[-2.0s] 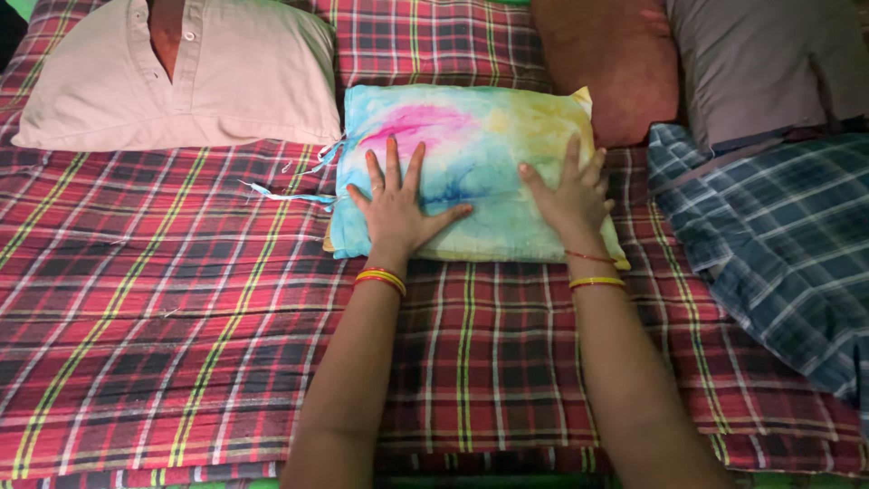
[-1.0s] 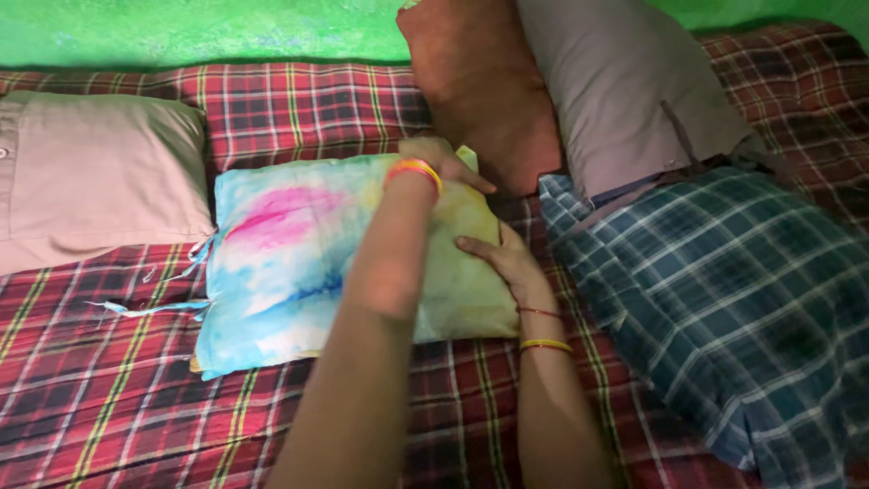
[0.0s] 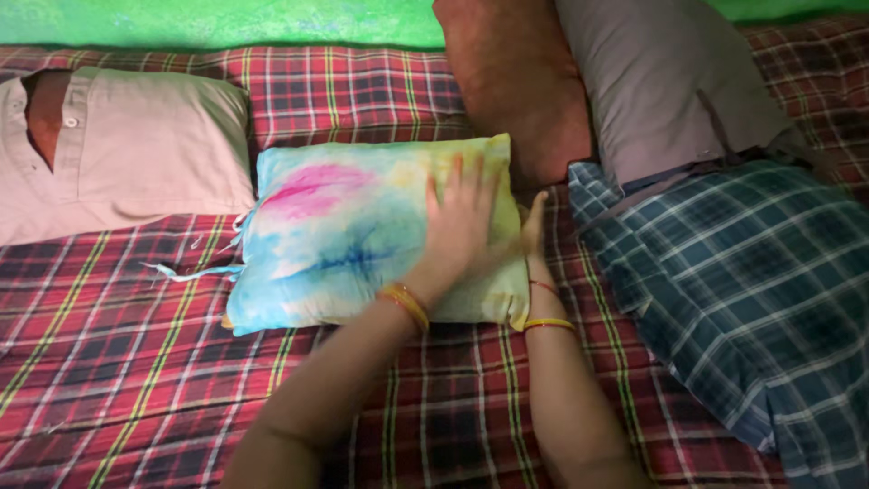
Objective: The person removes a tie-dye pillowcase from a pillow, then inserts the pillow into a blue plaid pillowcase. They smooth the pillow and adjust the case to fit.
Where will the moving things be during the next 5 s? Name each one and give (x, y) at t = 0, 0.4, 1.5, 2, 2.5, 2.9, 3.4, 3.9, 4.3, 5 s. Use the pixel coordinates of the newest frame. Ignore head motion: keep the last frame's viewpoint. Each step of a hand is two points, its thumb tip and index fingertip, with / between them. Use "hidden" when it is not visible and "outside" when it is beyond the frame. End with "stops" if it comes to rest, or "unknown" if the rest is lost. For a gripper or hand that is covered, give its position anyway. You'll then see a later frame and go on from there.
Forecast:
tie-dye pillow: (383, 235) (383, 235) (383, 235) (383, 235) (383, 235) (399, 228) (395, 228) (381, 114) (390, 210) (394, 219)
left hand: (517, 242)/(490, 170) (469, 315)/(472, 241) (157, 208)/(201, 194) (149, 200)/(192, 180) (296, 197)/(260, 185) (285, 203)/(258, 223) (256, 211)/(243, 219) (239, 197)/(225, 164) (248, 187)/(239, 194) (276, 154)/(253, 149)
right hand: (546, 190)/(501, 195) (574, 161)/(551, 153) (252, 181)/(268, 150) (231, 304)/(226, 258) (408, 208)/(433, 166) (496, 186)/(505, 214) (508, 179)/(487, 194) (530, 170)/(542, 136) (512, 155)/(510, 139) (437, 188)/(452, 165)

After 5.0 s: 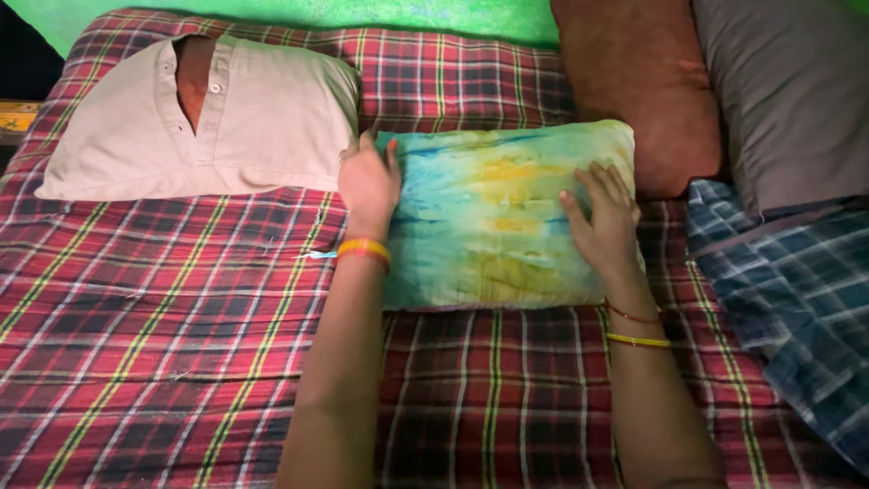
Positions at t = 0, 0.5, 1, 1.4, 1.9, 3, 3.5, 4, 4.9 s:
tie-dye pillow: (502, 220) (496, 220) (484, 210) (487, 204) (492, 206) (488, 214) stops
left hand: (393, 142)/(370, 135) (351, 141)/(352, 148) (355, 207)/(340, 217) (349, 218)/(328, 223) (357, 214)/(372, 215) (489, 202)/(472, 167) (482, 160)/(472, 137) (456, 211)/(426, 174) (377, 197)/(350, 174)
right hand: (563, 194)/(579, 172) (606, 188)/(620, 171) (615, 194)/(614, 195) (639, 229)/(618, 241) (664, 223)/(630, 230) (492, 201)/(507, 162) (486, 160)/(497, 132) (470, 209)/(490, 168) (384, 184)/(395, 146)

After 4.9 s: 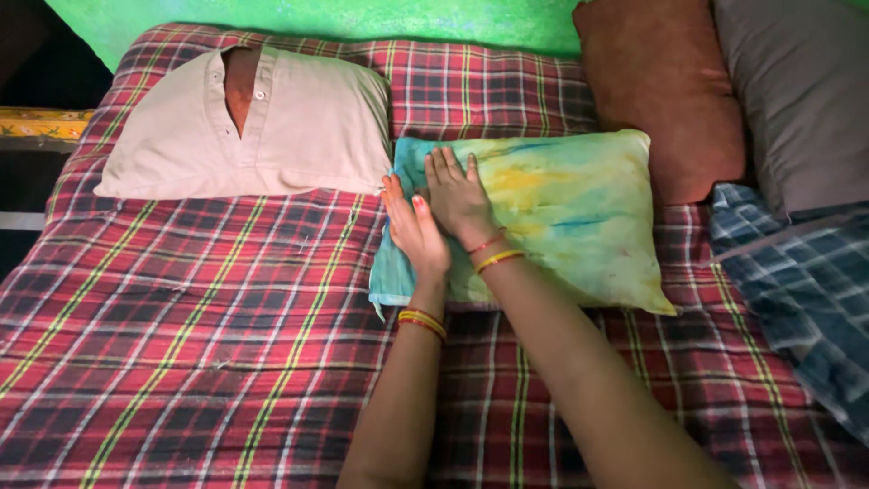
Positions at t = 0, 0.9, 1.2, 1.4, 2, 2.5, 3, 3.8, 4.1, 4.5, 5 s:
left hand: (418, 200)/(392, 179) (466, 209)/(423, 179) (421, 202)/(397, 200) (403, 199)/(390, 206) (520, 208)/(499, 169) (533, 225)/(505, 184) (447, 198)/(418, 173) (387, 174)/(373, 153) (512, 207)/(488, 172) (514, 215)/(488, 178) (486, 211)/(437, 180)
right hand: (419, 190)/(430, 155) (587, 214)/(629, 179) (645, 212)/(635, 226) (647, 197)/(686, 174) (564, 177)/(585, 153) (520, 164)/(540, 141) (445, 156)/(462, 123) (461, 176)/(479, 150) (522, 191)/(543, 167) (601, 197)/(633, 172) (625, 222)/(653, 197)

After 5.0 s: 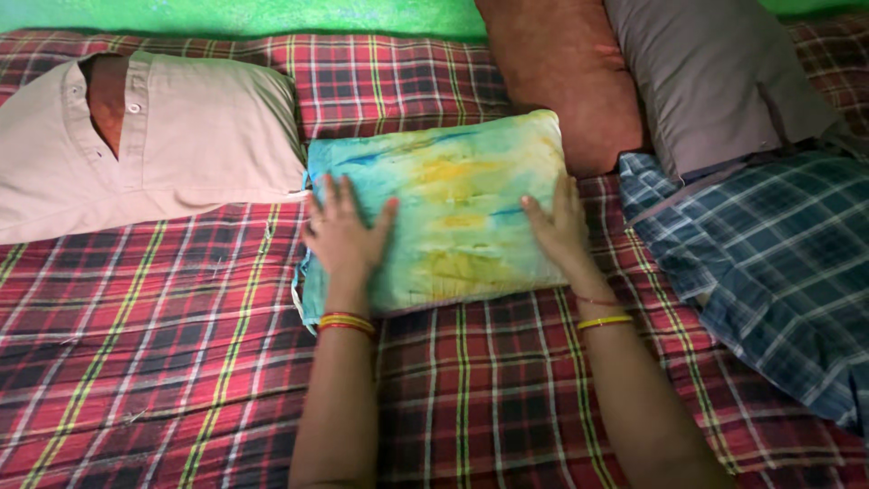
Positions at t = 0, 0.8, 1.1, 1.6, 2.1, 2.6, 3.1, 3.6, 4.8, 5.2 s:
tie-dye pillow: (437, 217) (502, 146) (451, 218) (451, 218) (451, 218) (451, 218) (451, 218) (468, 223) (697, 121) (763, 44)
left hand: (393, 205)/(338, 178) (295, 182)/(293, 172) (308, 168)/(294, 137) (473, 218)/(443, 165) (457, 220)/(413, 172) (414, 204)/(362, 171) (407, 202)/(350, 170) (377, 208)/(353, 221) (573, 103)/(555, 72) (765, 131)/(707, 61)
right hand: (527, 198)/(551, 171) (666, 155)/(663, 124) (652, 140)/(666, 113) (487, 197)/(508, 159) (505, 185)/(530, 153) (437, 166)/(457, 137) (488, 232)/(519, 188) (628, 201)/(570, 213) (773, 134)/outside (764, 47)/(790, 22)

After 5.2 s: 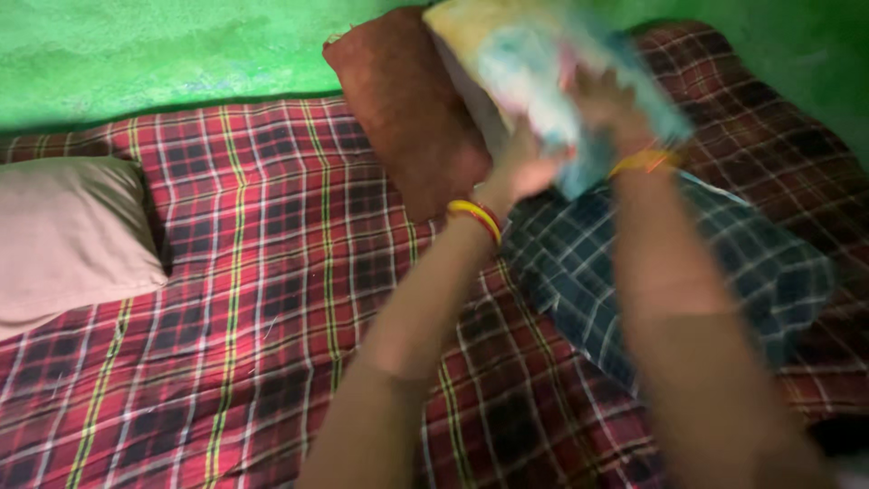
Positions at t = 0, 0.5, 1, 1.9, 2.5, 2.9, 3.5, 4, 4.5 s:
tie-dye pillow: (559, 79) (549, 99) stops
blue plaid pillowcase: (645, 278) (665, 289) (603, 419) (147, 252) (98, 230) (194, 281) (220, 278) (213, 282) (208, 284)
left hand: (580, 152)/(521, 98) (565, 213)/(487, 206) (494, 261)/(471, 223) (261, 255)/(239, 222) (246, 204)/(250, 208) (258, 250)/(246, 231) (268, 240)/(272, 235) (270, 236)/(272, 227) (199, 245)/(201, 228)
right hand: (566, 80)/(586, 55) (685, 145)/(704, 120) (613, 182)/(635, 219) (444, 179)/(438, 186) (317, 232)/(310, 229) (269, 246)/(272, 230) (278, 239)/(283, 233) (289, 246)/(289, 234) (347, 216)/(338, 202)

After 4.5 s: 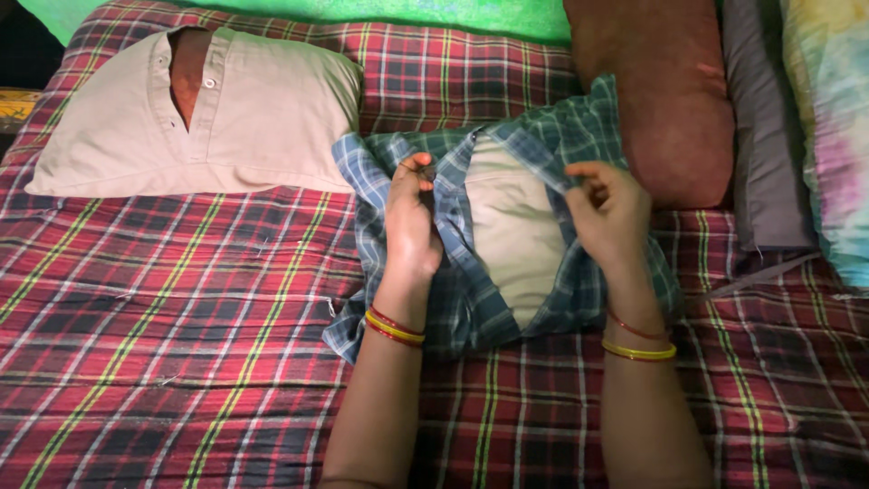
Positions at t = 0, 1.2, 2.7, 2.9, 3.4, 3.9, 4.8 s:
blue plaid pillowcase: (502, 231) (523, 220) (528, 226) (524, 223) (537, 213) (478, 145) (527, 280)
white inner pillow: (512, 228) (463, 198) (479, 227) (485, 215) (481, 211) (543, 249) (624, 224)
left hand: (421, 176)/(427, 160) (390, 200)/(374, 180) (399, 278)/(401, 255) (395, 277)/(398, 254) (377, 261)/(391, 252) (413, 188)/(405, 150) (480, 204)/(476, 193)
right hand: (576, 190)/(572, 172) (470, 207)/(470, 185) (424, 324)/(375, 258) (415, 285)/(392, 242) (390, 280)/(379, 250) (580, 288)/(569, 281) (753, 260)/(746, 253)

